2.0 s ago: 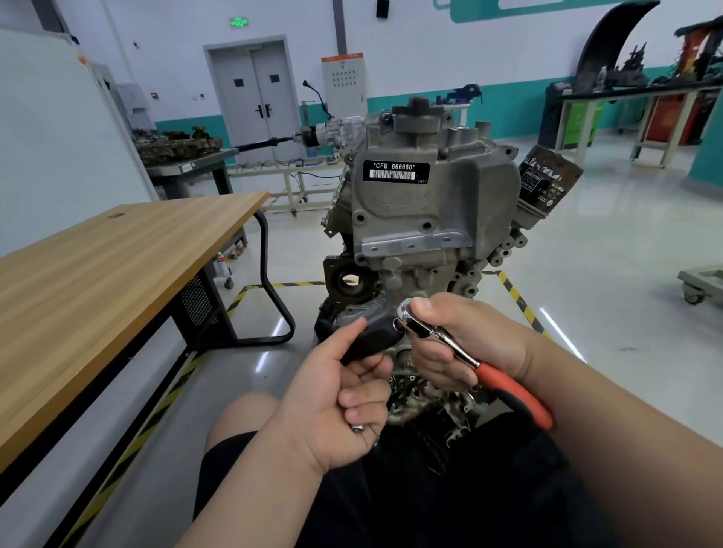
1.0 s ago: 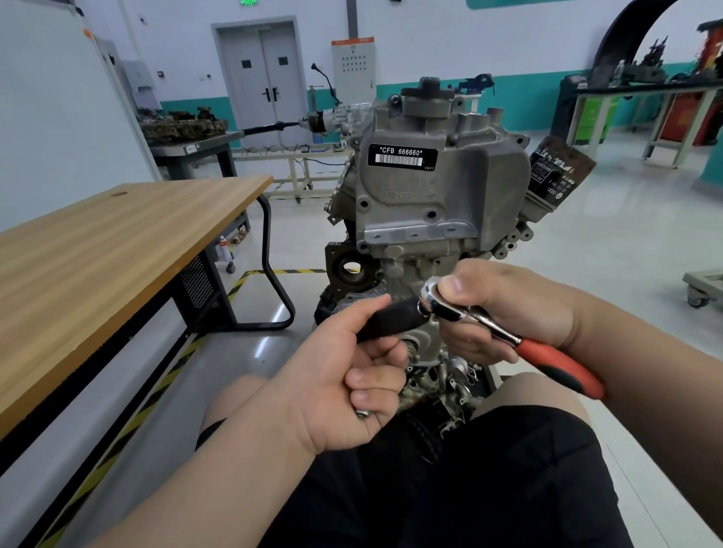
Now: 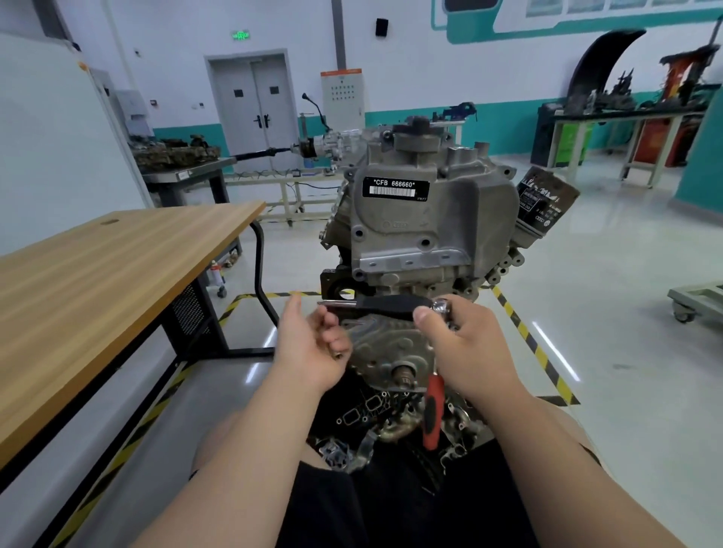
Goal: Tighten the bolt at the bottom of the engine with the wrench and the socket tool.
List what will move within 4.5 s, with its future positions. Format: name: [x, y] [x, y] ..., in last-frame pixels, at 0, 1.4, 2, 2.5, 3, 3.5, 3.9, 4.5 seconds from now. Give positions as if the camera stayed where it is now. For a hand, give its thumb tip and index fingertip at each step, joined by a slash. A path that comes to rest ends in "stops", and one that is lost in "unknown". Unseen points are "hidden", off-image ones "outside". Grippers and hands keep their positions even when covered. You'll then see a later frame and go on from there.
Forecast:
red-handled ratchet wrench: [435, 379] [401, 419] [416, 463] [406, 446] [381, 438] [367, 450] [366, 451] [389, 438]
black-handled socket driver: [378, 305] [356, 342] [375, 389] [372, 365] [359, 368] [355, 389] [353, 390] [362, 382]
handful of small bolts: [337, 354] hidden [422, 340] [398, 349] [375, 358] [353, 367] [351, 364] [360, 363]
left hand: [300, 289]/[326, 311] [328, 312]/[345, 321] [377, 355]/[407, 353] [380, 337]/[398, 334] [365, 339]/[372, 339] [356, 343]/[361, 349] [355, 342]/[361, 349] [352, 338]/[370, 335]
right hand: [415, 304]/[432, 335] [379, 351]/[389, 367] [418, 318]/[414, 320] [376, 337]/[359, 335] [367, 342]/[346, 329] [370, 329]/[363, 331] [366, 333]/[363, 336] [383, 345]/[380, 338]

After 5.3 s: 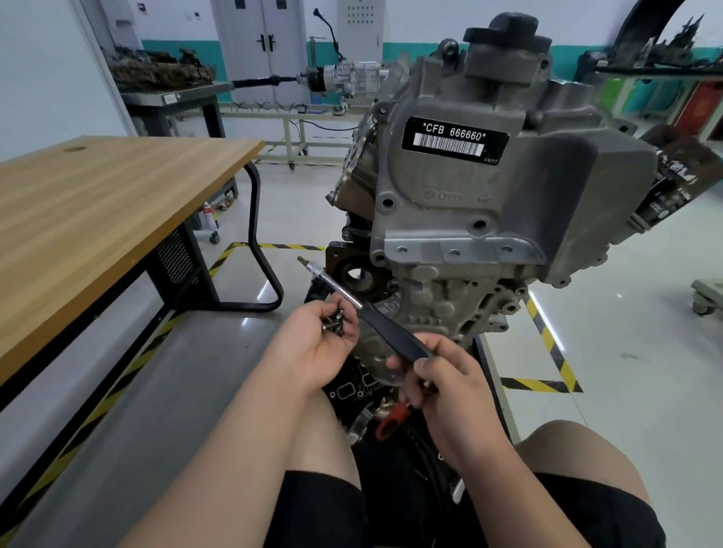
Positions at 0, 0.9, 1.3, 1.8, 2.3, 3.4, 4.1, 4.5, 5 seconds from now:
red-handled ratchet wrench: [400, 411] [448, 429] [482, 408] [475, 435] [418, 445] [421, 425] [374, 456] [362, 451] [349, 446]
black-handled socket driver: [377, 322] [413, 351] [406, 359] [421, 376] [404, 378] [406, 361] [411, 366] [403, 372] [397, 363]
handful of small bolts: [333, 323] [329, 330] [320, 331] hidden hidden hidden hidden hidden hidden
small metal bolt: hidden [344, 305] [329, 305] [363, 311] [392, 297] [395, 299] [396, 310] [393, 305] [389, 298]
left hand: [338, 309]/[344, 296] [336, 304]/[348, 306] [328, 294]/[333, 302] [366, 296]/[368, 310] [387, 291]/[387, 312] [391, 298]/[393, 310] [415, 351]/[411, 371] [412, 352]/[416, 376] [401, 346]/[414, 373]
right hand: [413, 370]/[396, 348] [442, 376]/[434, 353] [440, 388]/[431, 367] [436, 409]/[432, 384] [391, 421]/[414, 380] [391, 395]/[415, 377] [424, 381]/[389, 400] [387, 397]/[403, 372] [411, 377]/[386, 368]

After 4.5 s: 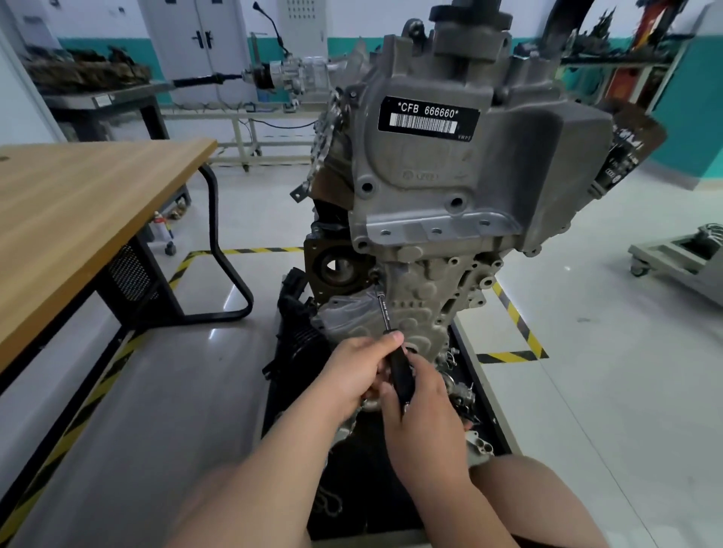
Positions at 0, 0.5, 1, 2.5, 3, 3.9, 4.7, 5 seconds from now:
red-handled ratchet wrench: [367, 437] [352, 435] [365, 434] [404, 411] [466, 385] [457, 397] [457, 390] [435, 416]
left hand: [401, 335]/[408, 357] [390, 330]/[407, 354] [393, 335]/[412, 351] [394, 351]/[394, 376] [399, 342]/[399, 372] [402, 333]/[422, 367] [387, 333]/[407, 363] [394, 347]/[405, 371]
right hand: [383, 381]/[395, 356] [406, 358]/[380, 352] [413, 365]/[389, 359] [409, 385]/[373, 388] [402, 377]/[395, 368] [410, 371]/[382, 367] [386, 374]/[375, 368] [402, 377]/[371, 384]

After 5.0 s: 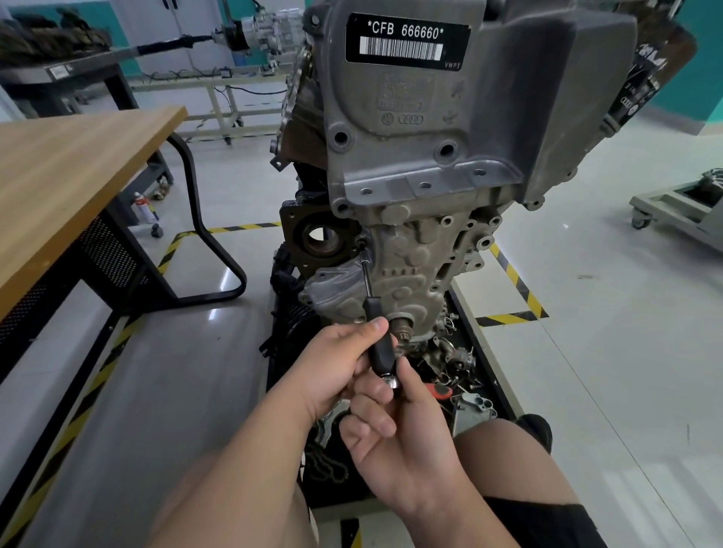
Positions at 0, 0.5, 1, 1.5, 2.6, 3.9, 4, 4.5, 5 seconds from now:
red-handled ratchet wrench: [432, 391] [460, 363] [406, 346] [399, 381] [441, 350] [450, 352] [407, 336] [439, 338] [446, 362]
black-handled socket driver: [377, 323] [381, 323] [383, 318] [379, 320] [376, 318] [371, 317] [375, 316] [368, 313] [364, 316]
left hand: [385, 319]/[398, 344] [385, 317]/[401, 347] [399, 322]/[391, 357] [389, 332]/[389, 351] [389, 326]/[389, 355] [350, 333]/[362, 347] [344, 341]/[356, 344] [342, 333]/[356, 329] [341, 314]/[350, 325]
right hand: [394, 352]/[360, 363] [392, 349]/[372, 355] [383, 362]/[419, 320] [397, 352]/[367, 363] [377, 352]/[390, 328] [386, 343]/[365, 348] [369, 349]/[374, 343] [371, 328]/[360, 345] [389, 322]/[353, 334]

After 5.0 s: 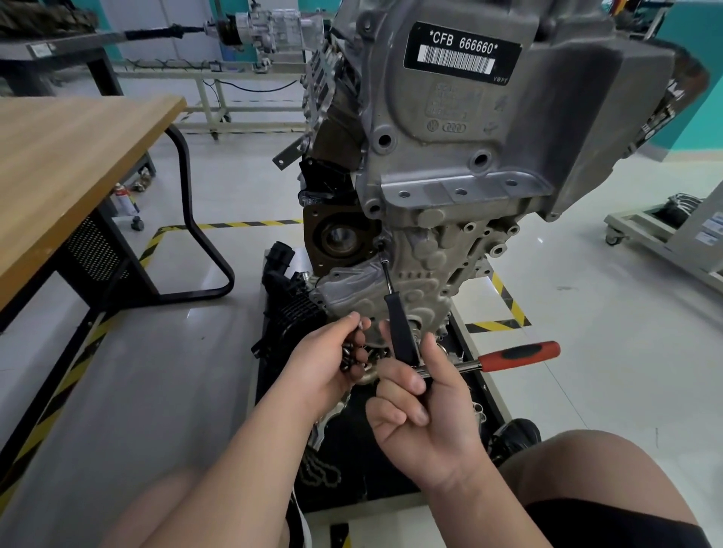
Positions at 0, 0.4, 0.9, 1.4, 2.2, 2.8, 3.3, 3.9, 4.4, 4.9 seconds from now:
red-handled ratchet wrench: [481, 363] [434, 339] [474, 349] [495, 348] [480, 359] [420, 393] [417, 390] [375, 407] [386, 399] [368, 409]
black-handled socket driver: [398, 316] [390, 317] [399, 317] [401, 351] [391, 356] [357, 352] [352, 353] [357, 354] [347, 358] [350, 356]
handful of small bolts: [348, 356] [350, 356] [341, 343] [321, 339] hidden hidden hidden hidden hidden hidden
small metal bolt: hidden hidden [344, 307] [327, 305] [335, 300] [340, 279] [338, 277] stops
left hand: [360, 314]/[373, 326] [370, 325]/[372, 329] [343, 295]/[357, 316] [328, 294]/[337, 310] [334, 286]/[341, 302] [337, 275]/[336, 304] [350, 333]/[347, 360] [362, 342]/[365, 370] [359, 350]/[339, 376] [359, 349]/[364, 373]
right hand: [422, 323]/[388, 334] [375, 342]/[378, 362] [392, 346]/[389, 363] [421, 374]/[402, 387] [407, 382]/[391, 390] [356, 387]/[349, 401] [348, 380]/[340, 394] [379, 370]/[343, 378] [334, 398]/[350, 370] [368, 382]/[336, 387]

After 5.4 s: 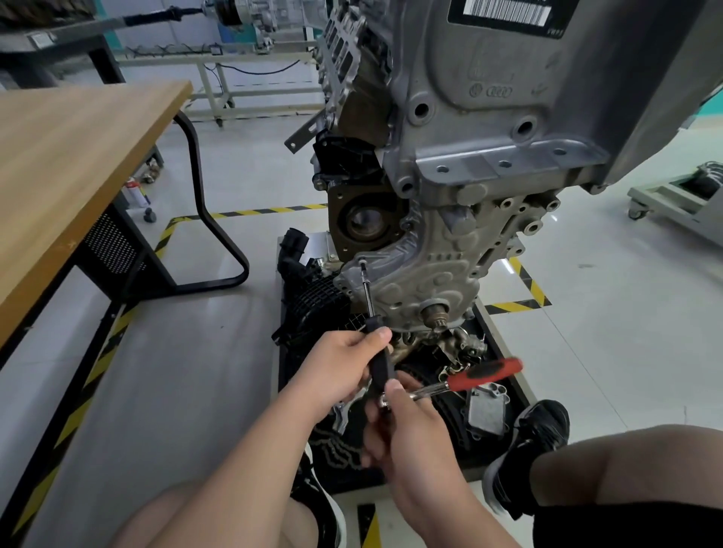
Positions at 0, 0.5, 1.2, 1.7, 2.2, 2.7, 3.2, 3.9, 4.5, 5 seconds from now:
red-handled ratchet wrench: [451, 384] [454, 383] [396, 394] [456, 364] [428, 400] [404, 393] [434, 360] [439, 396] [393, 397] [441, 374]
right hand: [389, 381]/[379, 375] [396, 374]/[390, 365] [392, 374]/[362, 371] [402, 365]/[402, 348] [389, 376]/[366, 379] [398, 373]/[368, 370] [387, 376]/[420, 336] [391, 381]/[374, 376] [388, 378]/[358, 372] [388, 381]/[422, 342]

